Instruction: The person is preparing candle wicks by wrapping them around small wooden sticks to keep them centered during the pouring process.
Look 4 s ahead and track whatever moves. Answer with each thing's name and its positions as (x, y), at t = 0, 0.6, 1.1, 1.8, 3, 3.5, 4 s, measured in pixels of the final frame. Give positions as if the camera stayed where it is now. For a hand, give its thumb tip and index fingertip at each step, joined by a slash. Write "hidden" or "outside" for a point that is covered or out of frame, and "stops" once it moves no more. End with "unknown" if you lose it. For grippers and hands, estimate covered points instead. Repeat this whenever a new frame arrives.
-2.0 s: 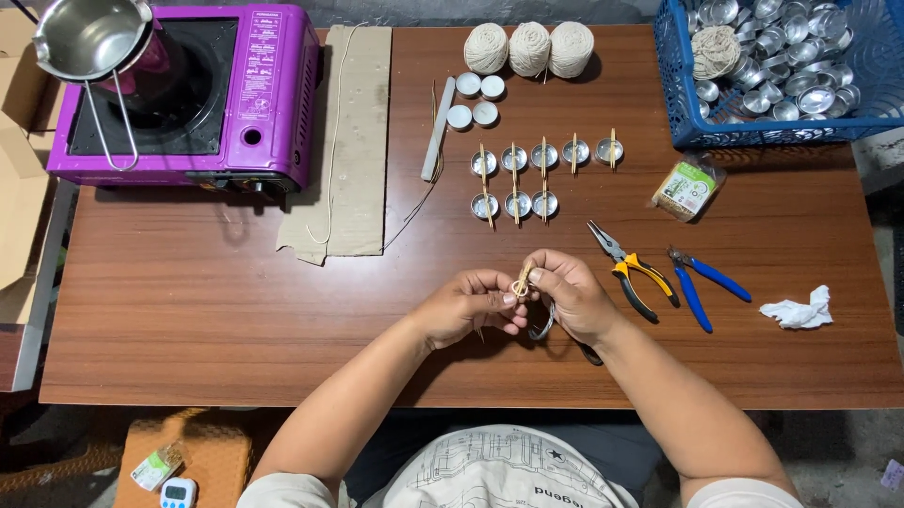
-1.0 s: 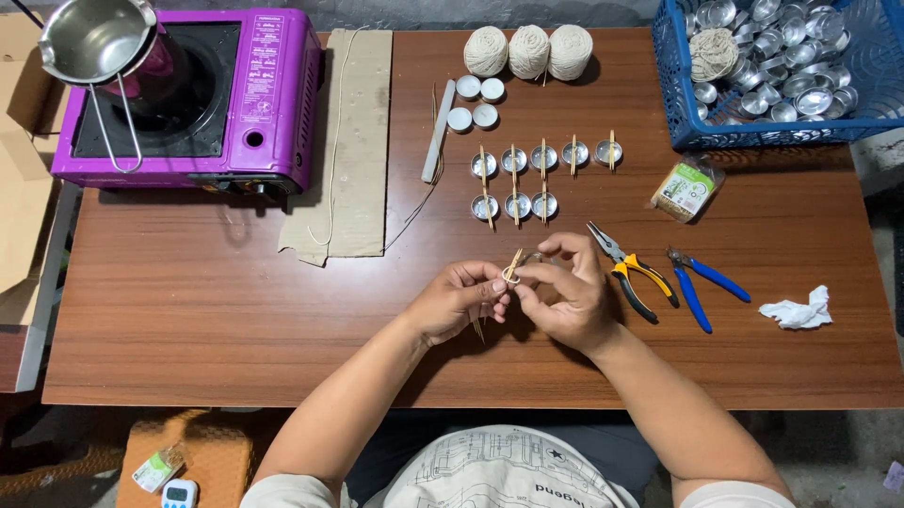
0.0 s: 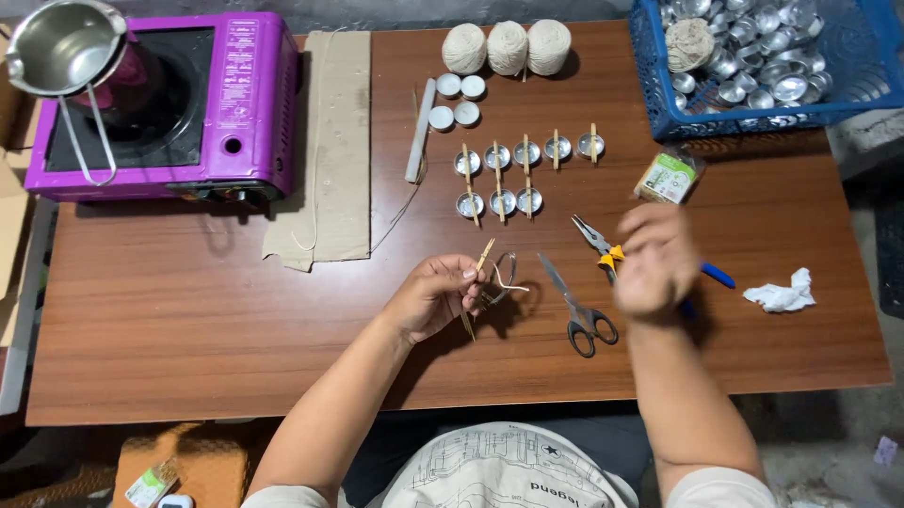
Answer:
black-handled scissors: (576, 310) (576, 310) (590, 308) (596, 344) (535, 354) (544, 351) (550, 349)
right hand: (650, 236)/(648, 251) (626, 303)/(621, 282) (592, 336)/(594, 307) (586, 386)/(556, 349) (524, 376)/(499, 361) stops

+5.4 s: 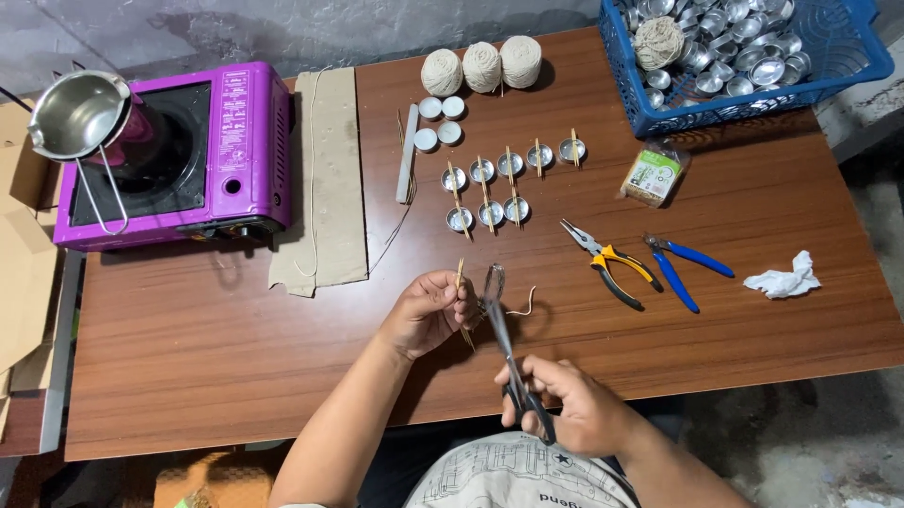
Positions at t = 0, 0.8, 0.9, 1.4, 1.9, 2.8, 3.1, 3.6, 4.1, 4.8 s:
black-handled scissors: (513, 370) (501, 343) (500, 343) (501, 341) (503, 340) (589, 313) (588, 305) stops
pair of wooden sticks: (459, 281) (469, 282) (469, 282) (471, 282) (474, 283) (473, 278) (484, 279) (492, 285) (501, 292) (486, 304)
left hand: (459, 292)/(460, 302) (466, 294)/(471, 300) (466, 293)/(471, 299) (467, 295)/(471, 301) (471, 296)/(474, 302) (471, 289)/(477, 291) (479, 290)/(485, 289) (487, 294)/(492, 294) (486, 291)/(493, 288) (479, 296)/(476, 282)
right hand: (514, 421)/(500, 389) (502, 373)/(490, 359) (505, 371)/(491, 358) (500, 369)/(490, 355) (503, 370)/(493, 357) (606, 348)/(620, 308) (613, 342)/(610, 304) (504, 284)/(495, 279) (505, 290)/(507, 297) (485, 319)/(495, 324)

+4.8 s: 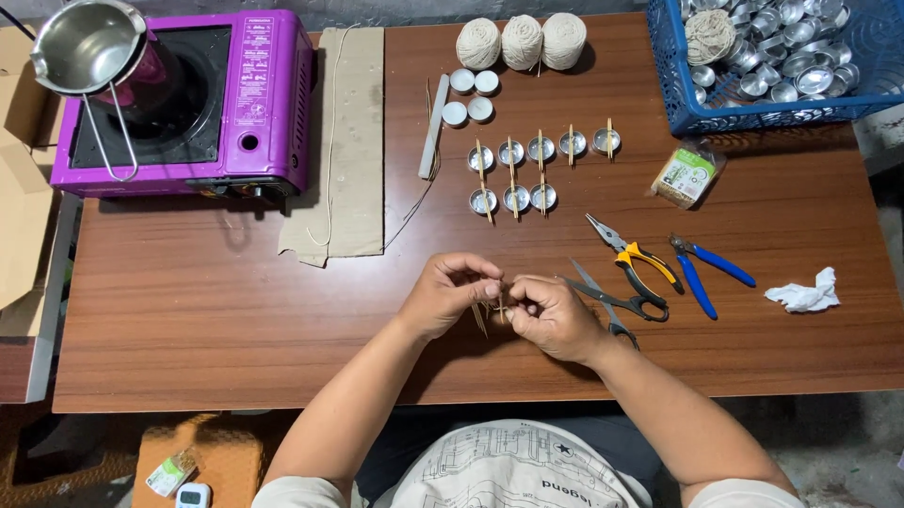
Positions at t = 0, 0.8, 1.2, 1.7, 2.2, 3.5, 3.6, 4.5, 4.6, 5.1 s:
pair of wooden sticks: (507, 294) (506, 294) (497, 280) (492, 259) (510, 267) (502, 257) stops
left hand: (500, 285)/(498, 270) (508, 279)/(505, 263) (499, 262)/(497, 250) (498, 264)/(500, 238) (506, 273)/(500, 263) (512, 272)/(515, 267) (515, 272)/(518, 268) (499, 266)/(505, 264) stops
right hand: (506, 309)/(516, 315) (508, 297)/(514, 302) (524, 300)/(525, 279) (541, 271)/(542, 252) (519, 269)/(513, 266) (515, 288)/(515, 284) (520, 279)/(523, 276) (795, 15)/(781, 5) (791, 14)/outside (760, 22)/outside

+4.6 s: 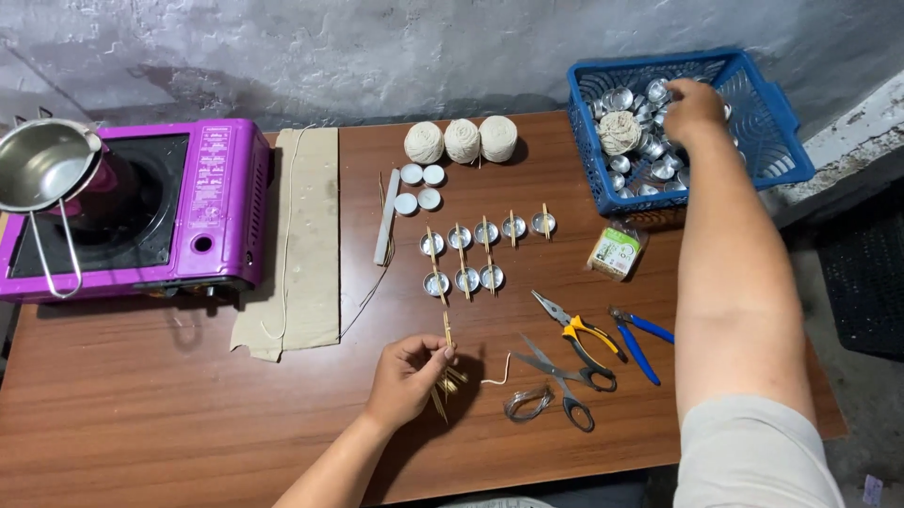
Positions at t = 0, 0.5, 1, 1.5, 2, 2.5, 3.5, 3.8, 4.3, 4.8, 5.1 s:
pair of wooden sticks: (448, 336) (449, 338) (441, 338) (453, 343) (531, 270) (519, 272) (515, 275) (515, 281) stops
aluminium tealight cup: hidden (656, 91) (519, 266) (519, 268) (519, 268) (519, 268) (511, 276) stops
left hand: (451, 351)/(456, 352) (452, 354)/(458, 356) (445, 352)/(446, 350) (457, 355)/(457, 345) (458, 362)/(456, 348) (459, 364)/(457, 352) (458, 362)/(457, 353) (455, 358)/(454, 351) (455, 356)/(454, 349) (443, 347)/(442, 338) (422, 364)/(430, 351)
right hand: (682, 115)/(666, 86) (658, 120)/(650, 93) (526, 279)/(519, 275) (452, 382)/(455, 364) (534, 288)/(533, 302) (527, 291)/(538, 315) (508, 288)/(523, 262) (518, 313)/(535, 261) (523, 299)/(524, 264) (523, 292)/(527, 264) (495, 330)/(489, 324)

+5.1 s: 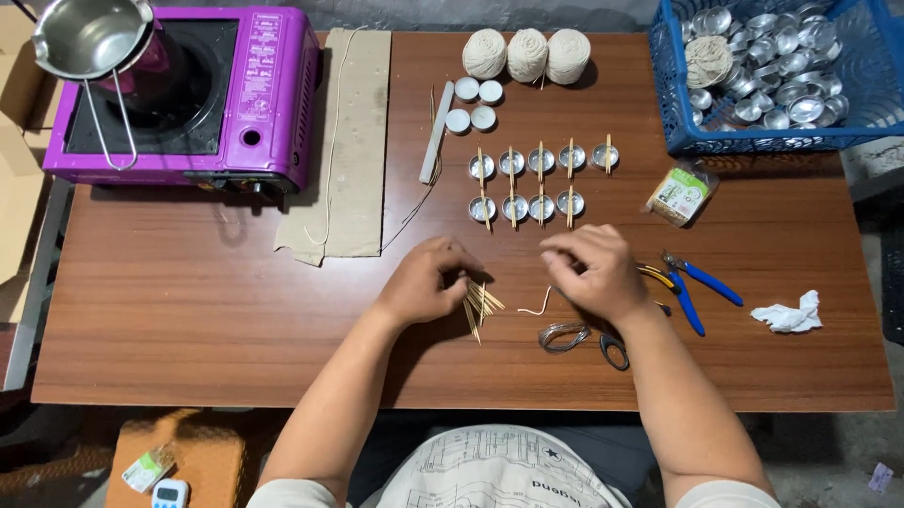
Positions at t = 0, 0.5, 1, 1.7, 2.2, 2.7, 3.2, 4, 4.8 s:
pair of wooden sticks: hidden (487, 296) (488, 281) (509, 277) (512, 285) (510, 289) (510, 290) (506, 283) (499, 281)
short piece of white string: (541, 309) (541, 309) (541, 309) (541, 309) (541, 309) (541, 309) (541, 309) (541, 309) (526, 274)
left hand: (467, 281)/(477, 270) (476, 294)/(481, 288) (472, 285)/(475, 276) (502, 286)/(502, 276) (513, 295)/(517, 285) (514, 305)/(513, 300) (514, 308)/(509, 307) (510, 301)/(512, 297) (504, 288)/(506, 277)
right hand: (545, 257)/(541, 250) (538, 263)/(534, 256) (534, 265)/(530, 259) (512, 276)/(510, 276) (513, 283)/(515, 283) (511, 289)/(515, 292) (512, 288)/(516, 293) (514, 283)/(516, 287) (531, 276)/(527, 277)

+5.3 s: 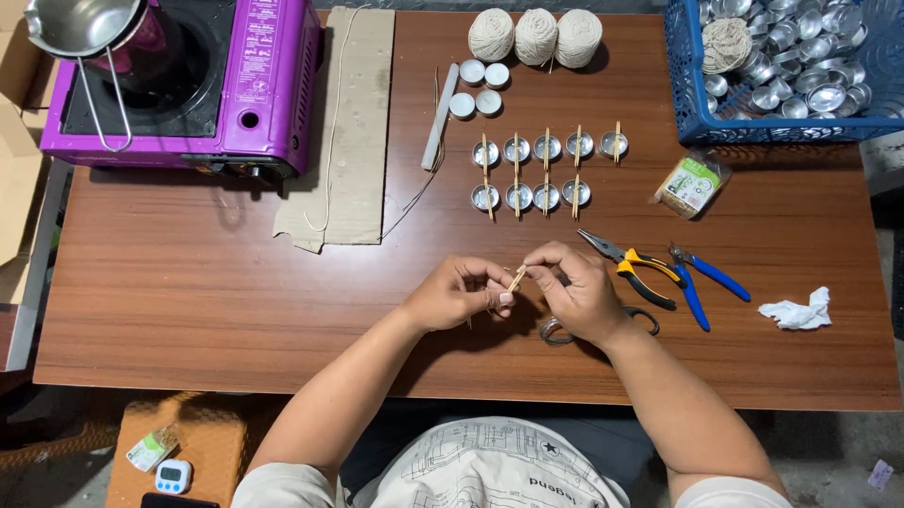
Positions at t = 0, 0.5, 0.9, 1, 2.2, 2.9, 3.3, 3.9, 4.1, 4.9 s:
right hand: (529, 263)/(524, 264) (534, 263)/(527, 264) (535, 261)/(527, 263) (532, 263)/(524, 264) (530, 274)/(520, 263) (521, 271)/(514, 276) (511, 276)/(521, 276) (520, 266)/(520, 261) (521, 264)/(518, 266) (514, 274)/(514, 280)

